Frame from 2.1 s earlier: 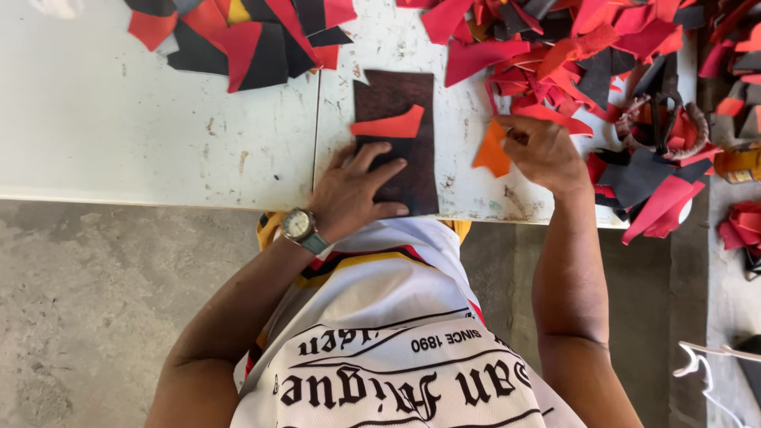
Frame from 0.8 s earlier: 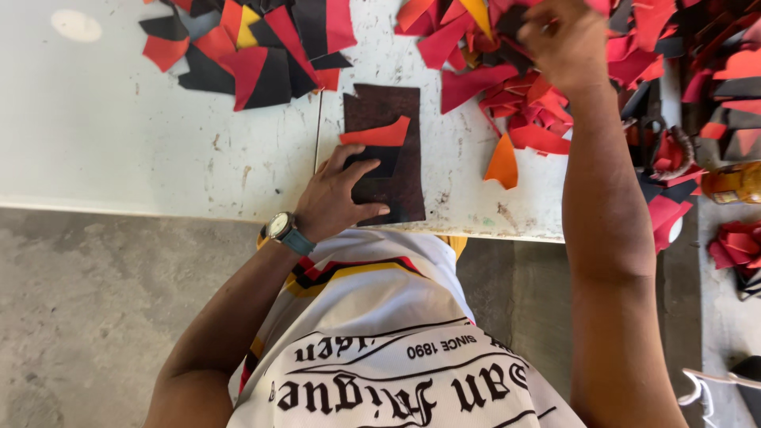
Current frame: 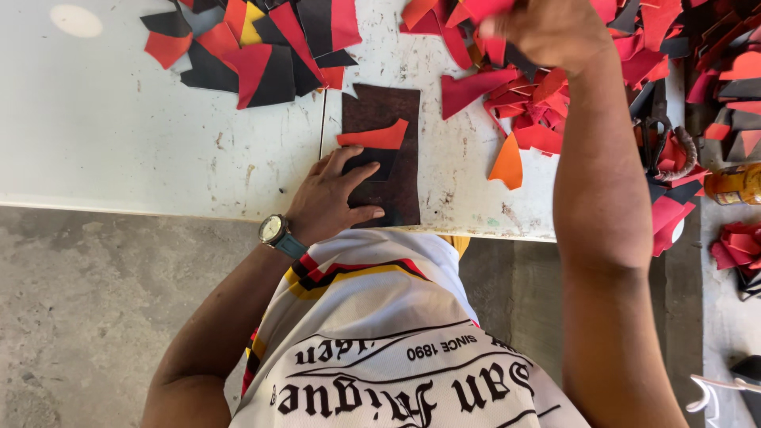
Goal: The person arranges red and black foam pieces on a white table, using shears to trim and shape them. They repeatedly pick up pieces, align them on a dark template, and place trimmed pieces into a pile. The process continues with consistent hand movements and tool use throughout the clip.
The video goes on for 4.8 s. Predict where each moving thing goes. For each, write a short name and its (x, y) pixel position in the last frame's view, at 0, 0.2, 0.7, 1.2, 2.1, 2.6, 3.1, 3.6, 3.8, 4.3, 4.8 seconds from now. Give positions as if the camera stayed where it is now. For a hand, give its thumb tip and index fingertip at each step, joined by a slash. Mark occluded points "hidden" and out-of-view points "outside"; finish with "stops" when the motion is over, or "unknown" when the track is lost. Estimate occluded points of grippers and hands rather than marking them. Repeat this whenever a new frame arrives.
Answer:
orange-red and black foam patch: (372, 147) (388, 153) (383, 165) stops
small red foam piece: hidden hidden hidden hidden hidden hidden hidden (485, 75) (481, 80) (451, 157) (434, 170)
bunch of crimson foam scraps: (471, 90) (453, 92) (481, 47) (461, 82) (376, 37) (394, 58) (383, 53) (375, 99) stops
left hand: (379, 215)/(374, 167) (390, 222)/(389, 171) outside outside (375, 54)/(365, 21) (395, 34)/(387, 34) (391, 54)/(380, 37) (463, 76)/(466, 56) (455, 87)/(450, 53) (382, 141)/(382, 128) outside
right hand: (486, 53)/(486, 28) (471, 101)/(464, 75) (470, 53)/(499, 21) (464, 91)/(467, 77) (583, 3)/outside (422, 76)/(431, 48) (503, 103)/(509, 94) (475, 128)/(471, 112) (472, 140)/(467, 119) (447, 192)/(436, 172) (428, 200)/(430, 183)

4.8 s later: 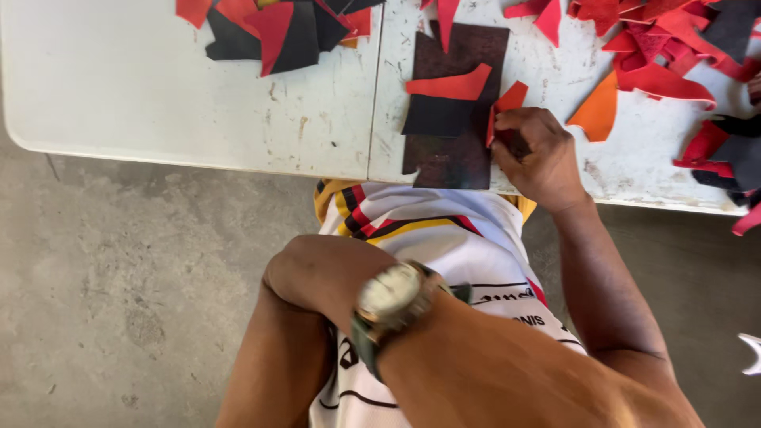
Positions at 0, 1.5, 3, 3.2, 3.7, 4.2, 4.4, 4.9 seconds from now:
dark brown template: (455, 109) (455, 109) (455, 109) (455, 109) (454, 109) (447, 119) (443, 118) (447, 111)
orange-red and black foam patch: (444, 102) (438, 104) (425, 124) (432, 135) (433, 117) (430, 126) (430, 122) (434, 114)
small red foam piece: (507, 107) (482, 94) (466, 109) (468, 113) (478, 115) (474, 123) (473, 121) (473, 116)
left hand: outside (410, 90)/(430, 57) (428, 113)/(450, 98) (426, 126)/(449, 128) (457, 172)/(453, 155) (408, 167)/(401, 104) (405, 156)/(399, 96) (407, 143)/(421, 123)
right hand: (497, 144)/(501, 122) (478, 134)/(474, 118) (464, 147)/(462, 130) (478, 142)/(480, 116) (462, 180)/(470, 149) (462, 178)/(468, 146) (460, 176)/(465, 142) (460, 171)/(464, 132)

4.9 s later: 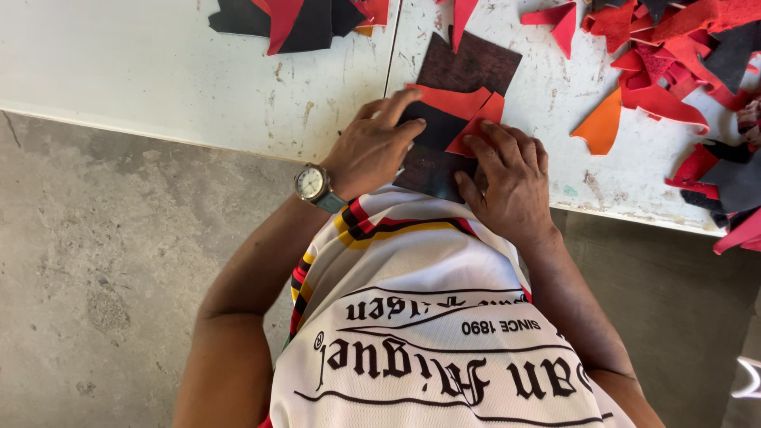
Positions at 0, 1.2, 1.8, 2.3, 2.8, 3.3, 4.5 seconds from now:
orange-red and black foam patch: (440, 117) (443, 110) (440, 108) (456, 110) (470, 102) (445, 103) (333, 123)
small red foam piece: (479, 122) (475, 129) (480, 124) (478, 127) (520, 66) (472, 79) (361, 119)
left hand: (410, 144)/(425, 125) (446, 166)/(451, 160) (437, 166)/(450, 155) (437, 127)/(458, 85) (460, 83)/(442, 77) (430, 93)/(422, 81) (351, 108)/(354, 90)
right hand: (460, 177)/(469, 138) (490, 166)/(475, 126) (489, 161)/(483, 130) (475, 159)/(477, 117) (543, 77)/(547, 61) (472, 109)/(470, 95) (375, 163)/(360, 130)

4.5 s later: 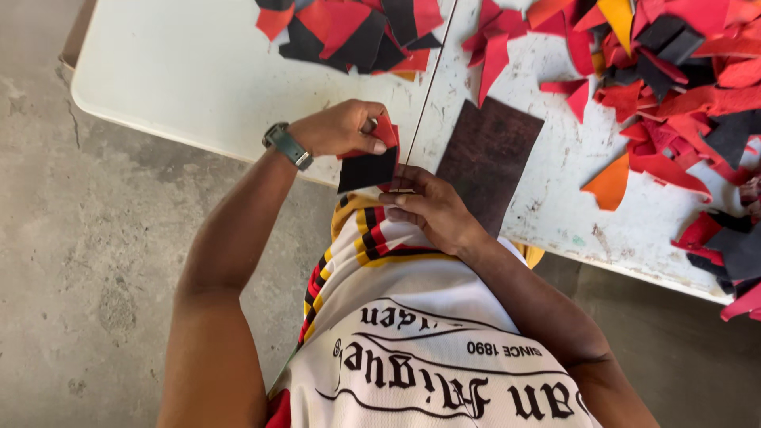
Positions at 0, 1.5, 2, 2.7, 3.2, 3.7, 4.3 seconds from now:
orange-red and black foam patch: (367, 160) (392, 146) stops
small red foam piece: (392, 160) (405, 163) (408, 170) stops
shears with wrapped handles: hidden outside (757, 194) (702, 219) (645, 189) stops
crimson and black foam patch: (345, 33) (345, 33) (345, 33) (361, 38) (327, 81) (310, 45) (373, 56)
bunch of crimson foam scraps: (493, 43) (493, 43) (493, 43) (493, 43) (493, 43) (493, 43) (528, 24)
left hand: (385, 150)/(390, 135) (395, 114)/(395, 102) outside (356, 37)/(363, 10) (300, 69)/(308, 50) (326, 52)/(293, 15) (392, 78)/(359, 27)
right hand: (401, 199)/(390, 169) outside unknown

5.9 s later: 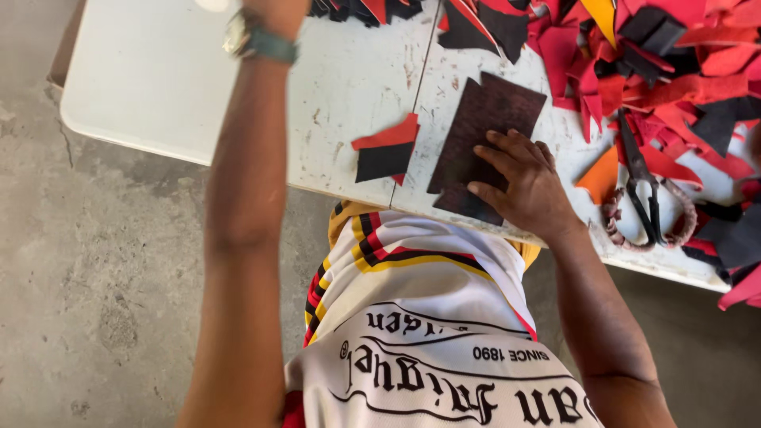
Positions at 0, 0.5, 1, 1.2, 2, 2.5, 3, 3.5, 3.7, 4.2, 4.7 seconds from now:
dark brown template: (487, 143) (502, 153) stops
orange-red and black foam patch: (385, 150) (380, 142) (400, 80) stops
shears with wrapped handles: (640, 176) (640, 176) (640, 176) (640, 176) (646, 177) (655, 202) (700, 209) (710, 194) (698, 187) (678, 179) (678, 178)
crimson and black foam patch: hidden (294, 20) (327, 92) (410, 140) (486, 159) (483, 154) (480, 141) (481, 143) (485, 142) (498, 144) (498, 144)
right hand: (469, 189)/(477, 145) (393, 175)/(387, 157) (409, 140)/(410, 118) (463, 283)/(489, 276) (643, 228)/(670, 217) (647, 237)/(663, 230) (624, 251)/(651, 228) (672, 217)/(698, 218) (669, 211)/(696, 210) (663, 226)/(687, 215) (667, 226)/(685, 215)

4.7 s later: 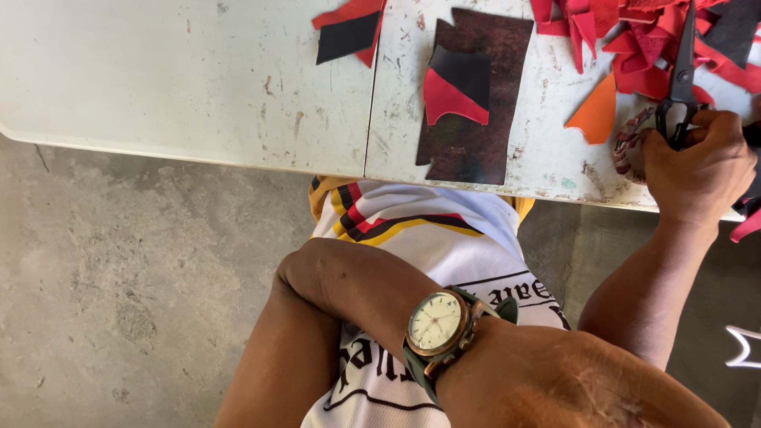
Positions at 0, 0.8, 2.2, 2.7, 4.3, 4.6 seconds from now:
orange foam piece: (594, 111) (594, 111) (594, 111) (594, 111) (501, 104) (538, 114)
shears with wrapped handles: (680, 95) (704, 75) stops
left hand: outside (442, 77)/(425, 28) (434, 66)/(424, 40) (464, 113)/(477, 102) (475, 124)/(470, 98) (475, 124)/(471, 98)
right hand: (669, 151)/(689, 136) (542, 151)/(569, 118) (469, 186)/(482, 126) (479, 184)/(490, 132) (505, 95)/(512, 79) (542, 106)/(552, 87)

